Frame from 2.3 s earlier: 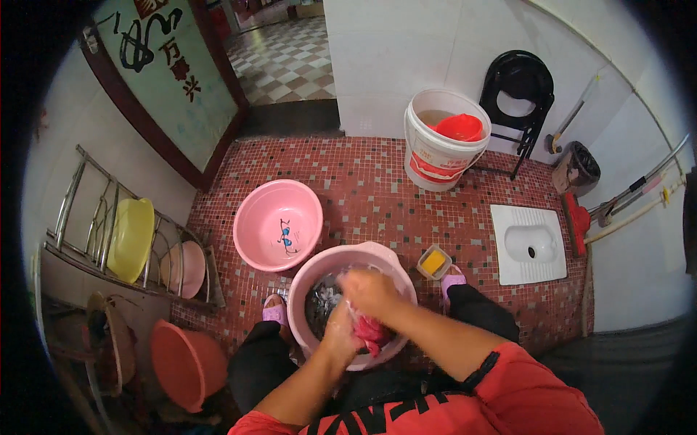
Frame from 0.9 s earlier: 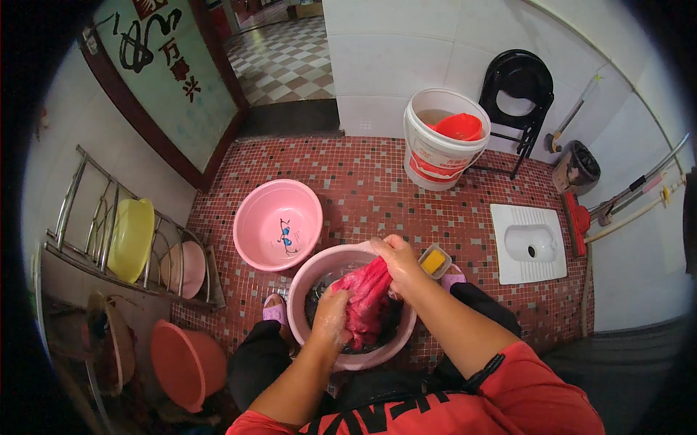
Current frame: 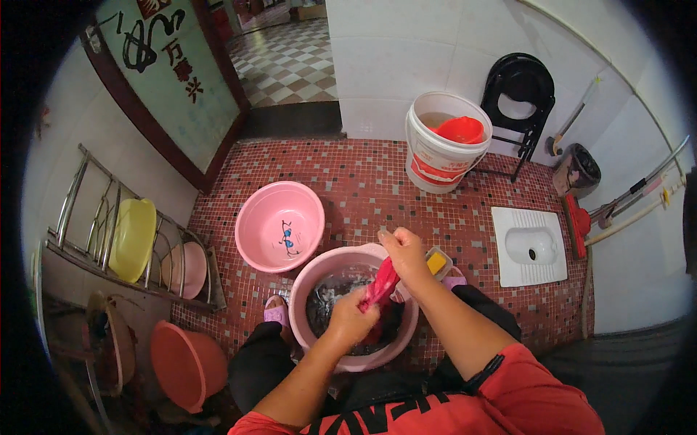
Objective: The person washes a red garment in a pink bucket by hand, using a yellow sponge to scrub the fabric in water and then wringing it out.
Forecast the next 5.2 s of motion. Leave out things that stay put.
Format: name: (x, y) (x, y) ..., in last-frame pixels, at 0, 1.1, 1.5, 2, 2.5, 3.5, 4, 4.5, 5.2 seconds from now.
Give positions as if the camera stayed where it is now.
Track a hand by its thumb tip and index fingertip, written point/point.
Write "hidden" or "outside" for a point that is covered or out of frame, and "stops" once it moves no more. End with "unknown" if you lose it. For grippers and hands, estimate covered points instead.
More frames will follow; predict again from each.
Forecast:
red garment: (380, 289) (368, 310) (366, 307) (371, 342) (375, 327) (365, 335) (361, 329) (363, 302) (376, 308)
left hand: (378, 307)/(373, 289) (349, 296)/(357, 299) (348, 298)/(357, 300) (352, 293)/(365, 297) (364, 291)/(380, 294) (351, 299)/(366, 300) (352, 297)/(367, 298) (337, 287)/(347, 281) (361, 326)/(360, 315)
right hand: (380, 234)/(391, 249) (327, 327)/(334, 324) (329, 314)/(339, 313) (337, 309)/(343, 305) (354, 261)/(358, 268) (343, 302)/(353, 295) (344, 299)/(356, 292) (382, 255)/(378, 252) (394, 258)/(389, 261)

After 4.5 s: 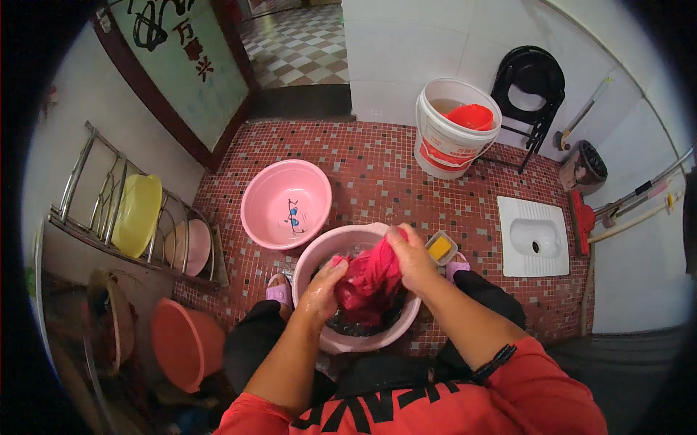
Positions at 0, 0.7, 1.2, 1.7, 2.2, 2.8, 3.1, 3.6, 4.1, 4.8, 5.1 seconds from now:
red garment: (368, 278) (381, 286) (342, 295) (380, 308) (369, 307) (359, 318) (369, 311) (347, 299) (352, 297) (385, 296) (380, 319)
left hand: (343, 262)/(352, 258) (364, 304)/(364, 293) (336, 274)/(349, 276) (360, 275)/(375, 272) (357, 276)/(369, 277) (351, 278)/(368, 280) (373, 312)/(375, 301) (292, 271)/(311, 256) (340, 279)/(354, 281) (345, 279)/(357, 279) (370, 282)/(385, 280)
right hand: (389, 231)/(385, 228) (401, 234)/(397, 237) (335, 317)/(341, 303) (363, 274)/(372, 265) (363, 279)/(369, 270) (355, 292)/(357, 279) (364, 272)/(364, 267) (391, 295)/(386, 286) (326, 323)/(331, 304) (332, 305)/(344, 292) (354, 276)/(368, 266)

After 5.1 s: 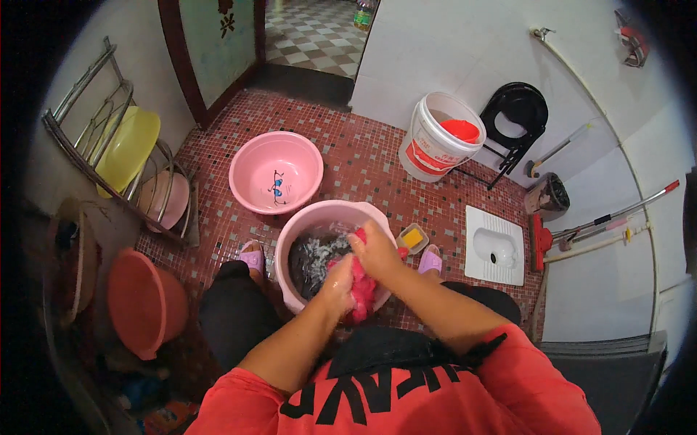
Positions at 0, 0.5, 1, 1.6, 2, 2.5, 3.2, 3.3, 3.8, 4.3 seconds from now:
red garment: (363, 286) (360, 263) (342, 264) (324, 260) (335, 262) (376, 239) (350, 262) (365, 252) (391, 235) (329, 249)
left hand: (357, 251)/(370, 251) (358, 256)/(369, 259) (320, 234)/(329, 225) (323, 236)/(336, 235) (338, 241)/(348, 244) (340, 283)/(343, 268) (318, 233)/(319, 219) (342, 256)/(337, 238) (353, 263)/(358, 243) (323, 239)/(341, 239)
right hand: (345, 241)/(358, 234) (363, 215)/(365, 216) (374, 261)/(370, 248) (317, 276)/(322, 255) (329, 256)/(338, 243) (418, 174)/(411, 180) (390, 250)/(389, 244) (400, 229)/(400, 227) (428, 201)/(412, 204) (329, 263)/(333, 255)

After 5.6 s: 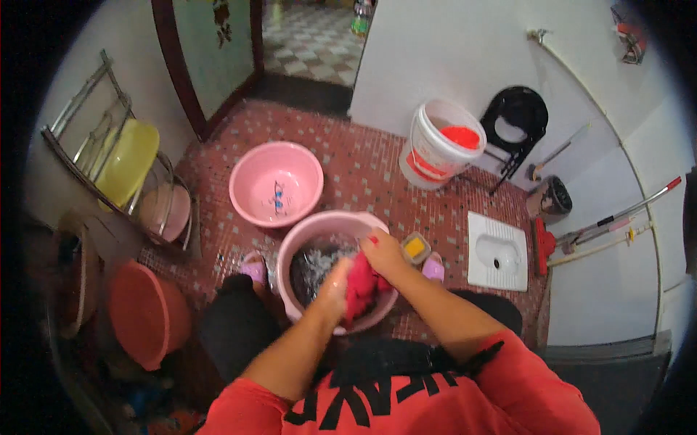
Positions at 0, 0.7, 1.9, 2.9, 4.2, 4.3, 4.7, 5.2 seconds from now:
red garment: (362, 284) (337, 280) (339, 264) (342, 271) (365, 278) (362, 278) (354, 273) (368, 263)
left hand: (347, 255)/(365, 256) (341, 256)/(355, 259) (287, 227)/(304, 223) (335, 253)/(348, 252) (356, 258)/(370, 258) (354, 256)/(368, 256) (349, 241)/(357, 241) (328, 273)/(332, 262)
right hand: (359, 244)/(362, 244) (341, 271)/(342, 268) (388, 276)/(382, 261) (336, 267)/(347, 260) (362, 246)/(372, 243) (365, 243)/(376, 238) (355, 283)/(348, 236) (382, 234)/(369, 229)

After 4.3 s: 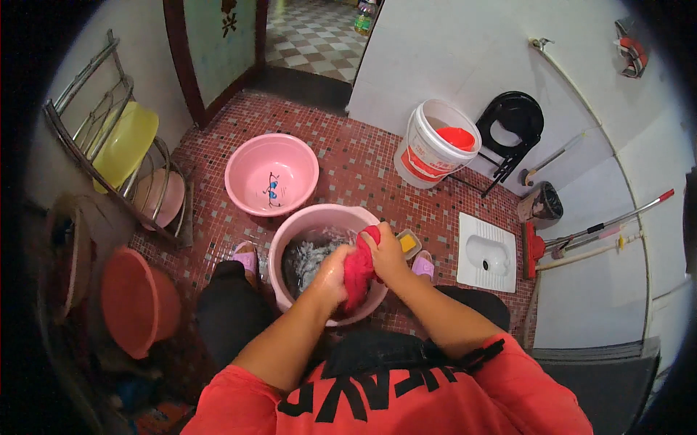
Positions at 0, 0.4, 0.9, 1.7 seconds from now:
red garment: (359, 270) (352, 264) (365, 255) (345, 251)
left hand: (353, 247)/(366, 249) (349, 232)/(356, 233) (324, 265)/(328, 254) (311, 223)/(319, 215)
right hand: (363, 235)/(375, 232) (352, 274)/(348, 228) (383, 225)/(370, 220) (390, 255)/(390, 240)

